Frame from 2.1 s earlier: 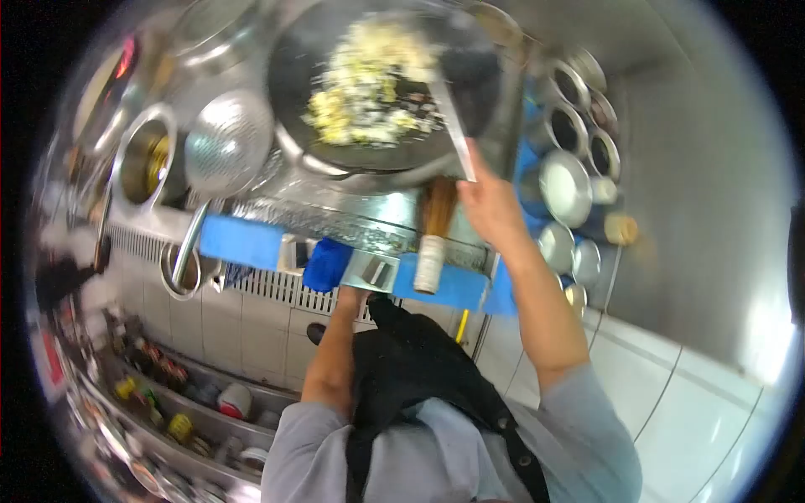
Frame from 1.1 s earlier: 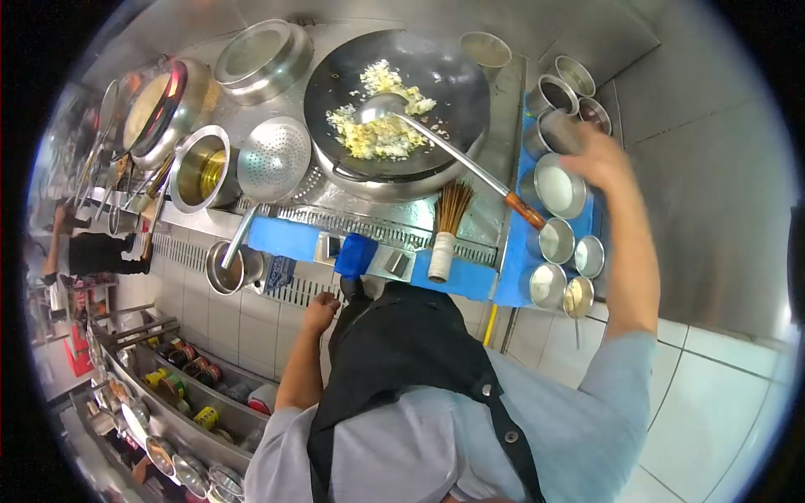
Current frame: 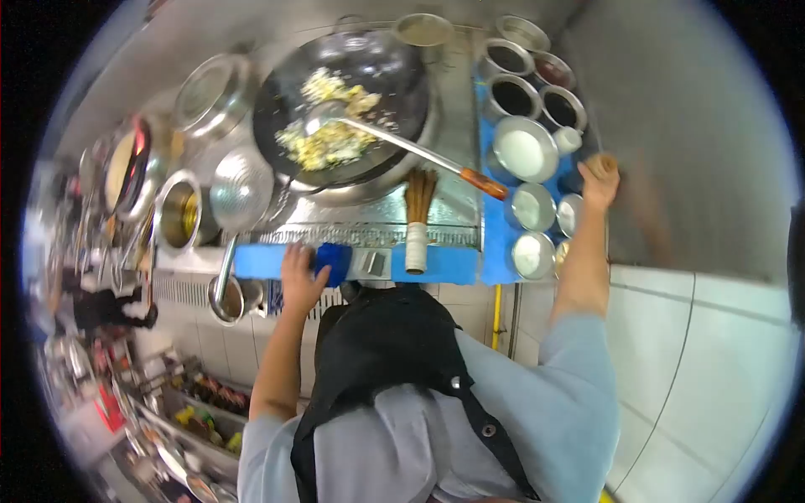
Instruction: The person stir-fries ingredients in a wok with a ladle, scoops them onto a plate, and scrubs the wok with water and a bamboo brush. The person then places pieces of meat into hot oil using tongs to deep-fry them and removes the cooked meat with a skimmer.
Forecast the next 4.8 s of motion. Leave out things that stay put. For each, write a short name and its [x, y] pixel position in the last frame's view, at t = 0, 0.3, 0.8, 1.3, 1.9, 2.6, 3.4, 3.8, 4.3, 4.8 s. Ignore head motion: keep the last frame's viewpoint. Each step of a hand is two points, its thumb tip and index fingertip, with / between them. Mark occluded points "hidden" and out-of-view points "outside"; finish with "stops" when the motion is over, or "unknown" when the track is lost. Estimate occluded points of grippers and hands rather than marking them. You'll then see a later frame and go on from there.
black wok: [341, 108] [341, 108] [341, 108] [335, 122] [328, 121] [337, 109] stops
steel ladle with wooden handle: [405, 145] [405, 145] [369, 112] [389, 234] [362, 218] [362, 163] [411, 104] [384, 151] [399, 136] [348, 155]
dark blue cloth: [333, 263] [341, 260] [298, 259] [331, 221] [308, 208] [309, 199] [331, 262] stops
chopped yellow and white stir-fry: [327, 126] [327, 126] [327, 126] [303, 145] [306, 135] [335, 113] [335, 113] [331, 113] [319, 123] [319, 126]
left hand: [321, 269]/[305, 249] [338, 269]/[324, 252] [272, 253]/[295, 247] [307, 201]/[315, 198] [289, 207]/[296, 209] [287, 194]/[300, 194] [338, 319]/[330, 304] [382, 297]/[379, 280] [374, 298]/[372, 286] [302, 289]/[287, 275]
right hand: [579, 163]/[599, 160] [500, 171]/[511, 142] [389, 171]/[387, 136] [438, 345]/[418, 291] [382, 324]/[370, 275] [345, 225]/[362, 196] [405, 177]/[413, 140] [437, 217]/[412, 181] [427, 208]/[412, 169] [383, 220]/[361, 179]

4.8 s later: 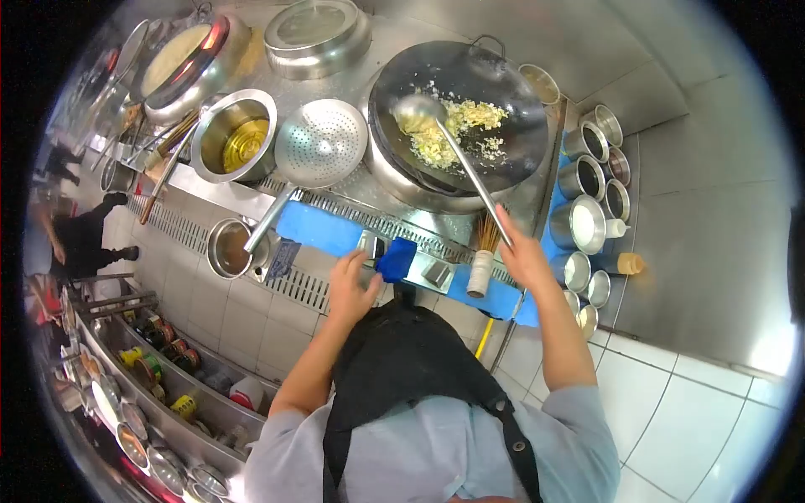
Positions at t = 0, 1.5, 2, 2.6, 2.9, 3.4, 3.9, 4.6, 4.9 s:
black wok: [458, 117] [458, 117] [455, 150] [457, 133] [437, 157] [449, 137] [460, 118] stops
steel ladle with wooden handle: [467, 170] [534, 165] [512, 243] [487, 227] [489, 225] [511, 196] [495, 165] [508, 185] [490, 174]
dark blue cloth: [396, 259] [401, 230] [434, 238] [427, 206] [407, 266] [421, 219] [378, 244] [342, 266] [346, 271]
chopped yellow and white stir-fry: [450, 130] [456, 117] [458, 151] [444, 128] [444, 115] [439, 128] [443, 116] stops
left hand: [375, 277]/[364, 258] [385, 207]/[403, 216] [438, 214]/[440, 212] [423, 200]/[425, 204] [413, 240]/[417, 238] [415, 210]/[419, 212] [376, 230]/[378, 226] [337, 255]/[343, 246] [337, 264]/[342, 251]
right hand: [500, 245]/[500, 204] [530, 233]/[540, 198] [553, 326]/[550, 289] [515, 309]/[517, 270] [511, 313]/[510, 272] [504, 284]/[518, 247] [493, 217]/[497, 189] [518, 239]/[521, 216] [490, 223]/[495, 197]

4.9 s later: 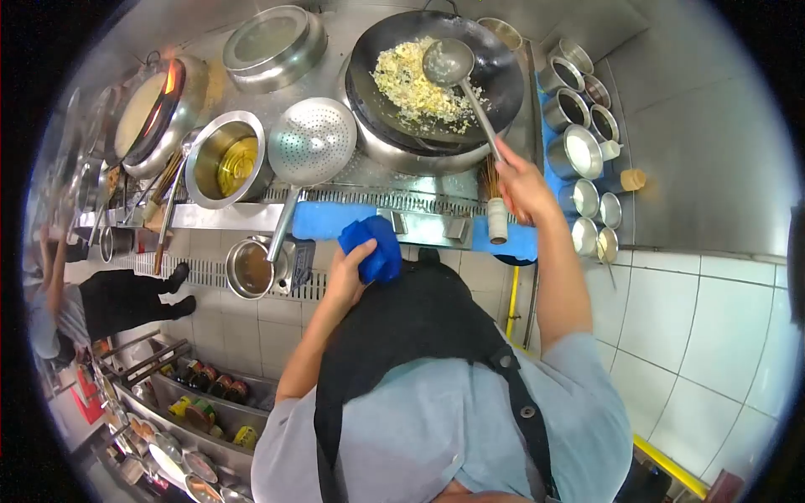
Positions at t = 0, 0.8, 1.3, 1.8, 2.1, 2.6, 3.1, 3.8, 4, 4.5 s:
black wok: [435, 83] [435, 83] [435, 83] [447, 99] [438, 118] [430, 114] [436, 87] [436, 80] stops
steel ladle with wooden handle: [483, 122] [499, 104] [477, 119] [533, 186] [499, 147] [491, 160] [476, 128] [459, 121] [526, 149] [509, 147]
dark blue cloth: [374, 248] [386, 237] [426, 187] [460, 179] [433, 226] [427, 214] [431, 164] [432, 147] [416, 186] [370, 234]
chopped yellow and white stir-fry: [415, 83] [415, 83] [439, 92] [454, 117] [438, 91] [422, 96] [427, 84] [427, 77] [422, 73] [415, 75]
left hand: [366, 240]/[366, 228] [381, 229]/[377, 219] [408, 169]/[417, 173] [454, 163]/[454, 160] [433, 211]/[434, 203] [421, 193]/[427, 196] [426, 159]/[428, 162] [426, 139]/[430, 146] [405, 174]/[412, 178] [364, 225]/[371, 221]
right hand: [496, 165]/[493, 142] [514, 153]/[513, 128] [524, 169]/[510, 138] [595, 256]/[581, 219] [534, 225]/[531, 187] [525, 247]/[528, 207] [507, 197]/[502, 160] [497, 188]/[487, 152] [565, 205]/[549, 169] [549, 203]/[535, 168]

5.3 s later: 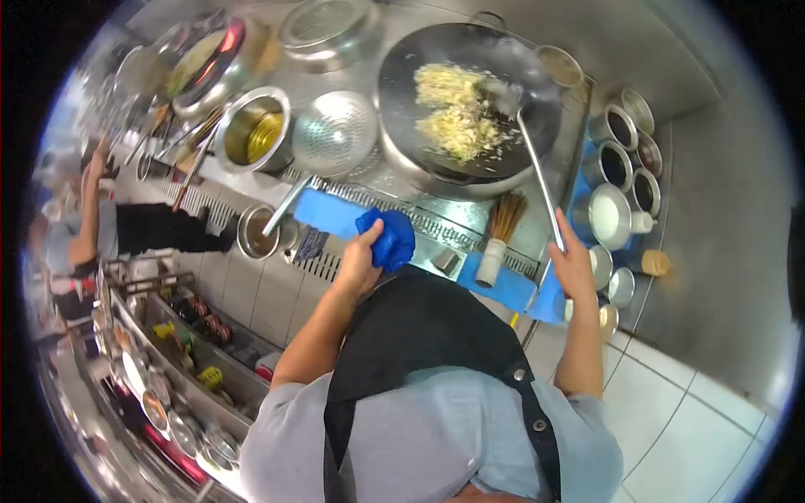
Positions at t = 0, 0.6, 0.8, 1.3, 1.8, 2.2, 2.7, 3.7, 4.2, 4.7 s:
black wok: [469, 103] [459, 138] [471, 110] [464, 120] [455, 133] [472, 102] stops
steel ladle with wooden handle: [537, 174] [521, 258] [499, 182] [463, 165] [464, 175] [472, 169] [497, 155] [512, 138] [488, 135] [522, 216]
dark blue cloth: [389, 238] [440, 231] [445, 188] [429, 215] [415, 232] [439, 164] [410, 242] stops
chopped yellow and white stir-fry: [455, 113] [439, 147] [449, 118] [451, 113] [451, 111] [457, 109] [457, 109] [457, 109] [448, 106] [445, 114]
left hand: [377, 218]/[389, 219] [438, 206]/[445, 198] [436, 186]/[439, 188] [415, 207]/[419, 209] [407, 216]/[412, 219] [424, 153]/[432, 161] [407, 248]/[401, 225] [433, 254]/[435, 250] [422, 286]/[423, 278] [374, 262]/[368, 246]
right hand: [549, 240]/[556, 203] [564, 339]/[563, 299] [530, 272]/[528, 233] [475, 259]/[479, 221] [461, 261]/[477, 226] [474, 219]/[489, 194] [501, 200]/[506, 174] [527, 188]/[529, 162] [511, 197]/[508, 157] [559, 301]/[548, 251]

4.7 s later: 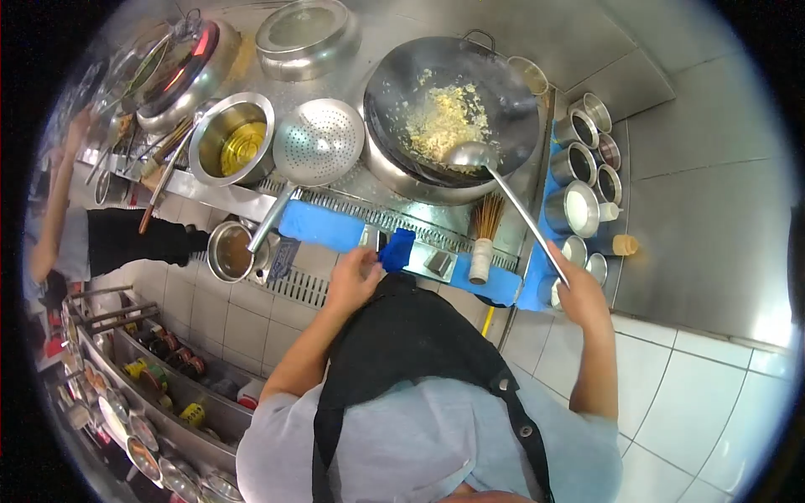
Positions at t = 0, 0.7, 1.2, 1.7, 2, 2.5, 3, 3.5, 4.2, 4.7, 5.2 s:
black wok: [453, 111] [453, 111] [453, 111] [453, 111] [452, 125] [440, 145] [448, 124] [455, 113] [455, 113] [459, 113] [457, 124]
steel ladle with wooden handle: [519, 210] [506, 145] [518, 169] [497, 183] [546, 244] [512, 202] [510, 181] [491, 144] [490, 124] [485, 152] [508, 201]
dark blue cloth: [398, 249] [384, 240] [361, 263] [408, 202] [437, 210] [425, 246] [431, 196] [355, 257] [383, 254] [428, 179] [440, 193]
chopped yellow and white stir-fry: [447, 122] [443, 111] [445, 112] [460, 125] [464, 142] [442, 129] [438, 131] [450, 116] [450, 116] [459, 120] [454, 137]
left hand: [379, 267]/[369, 252] [385, 237]/[382, 226] [367, 255]/[362, 243] [401, 179]/[410, 191] [440, 198]/[442, 196] [428, 231]/[430, 227] [426, 189]/[429, 194] [354, 240]/[361, 236] [387, 245]/[385, 235] [425, 161]/[432, 173] [438, 192]/[441, 192]
right hand: [559, 280]/[547, 237] [529, 214]/[517, 173] [531, 225]/[535, 187] [534, 251]/[528, 216] [587, 315]/[583, 276] [537, 278]/[539, 240] [507, 257]/[517, 222] [493, 183]/[496, 158] [501, 158]/[499, 136] [518, 200]/[509, 165] [545, 271]/[537, 234]

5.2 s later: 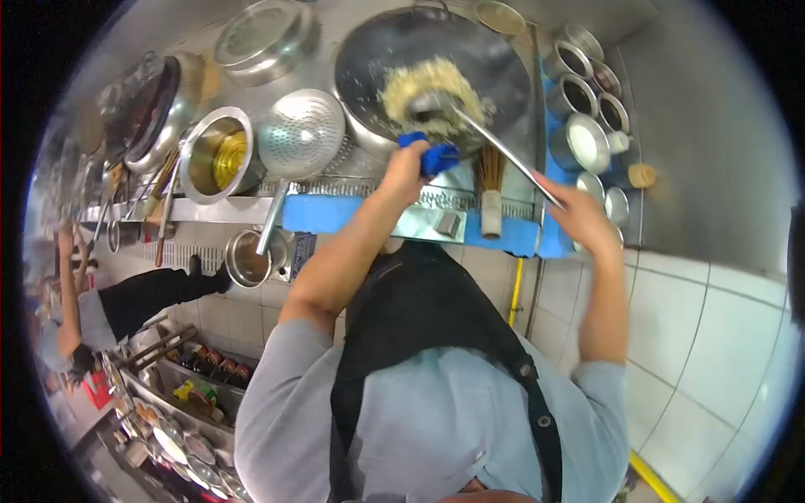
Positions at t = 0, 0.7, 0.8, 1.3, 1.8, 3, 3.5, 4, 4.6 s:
black wok: [433, 80] [426, 80] [426, 79] [427, 74] [429, 70] [424, 72] [425, 70] [415, 72] [309, 267]
steel ladle with wooden handle: [498, 147] [460, 127] [457, 124] [440, 99] [479, 68] [493, 99] [468, 86] [506, 134] [401, 295]
dark blue cloth: [431, 153] [423, 144] [425, 142] [422, 138] [421, 140] [417, 140] [416, 138] [426, 164] [392, 352]
chopped yellow and white stir-fry: [428, 93] [414, 76] [414, 76] [414, 76] [414, 76] [414, 76] [414, 76] [401, 80] [321, 325]
left hand: [425, 153]/[429, 152] [416, 132]/[420, 137] [417, 130]/[420, 134] [413, 128]/[416, 132] [414, 127]/[418, 129] [409, 128]/[411, 131] [415, 124]/[417, 131] [424, 164]/[420, 161] [399, 333]/[392, 326]
right hand: [554, 216]/[537, 177] [478, 183]/[477, 151] [472, 165]/[470, 138] [457, 130]/[451, 106] [490, 110]/[490, 82] [490, 147]/[503, 121] [463, 122]/[474, 100] [504, 188]/[507, 157] [485, 279]/[445, 264]

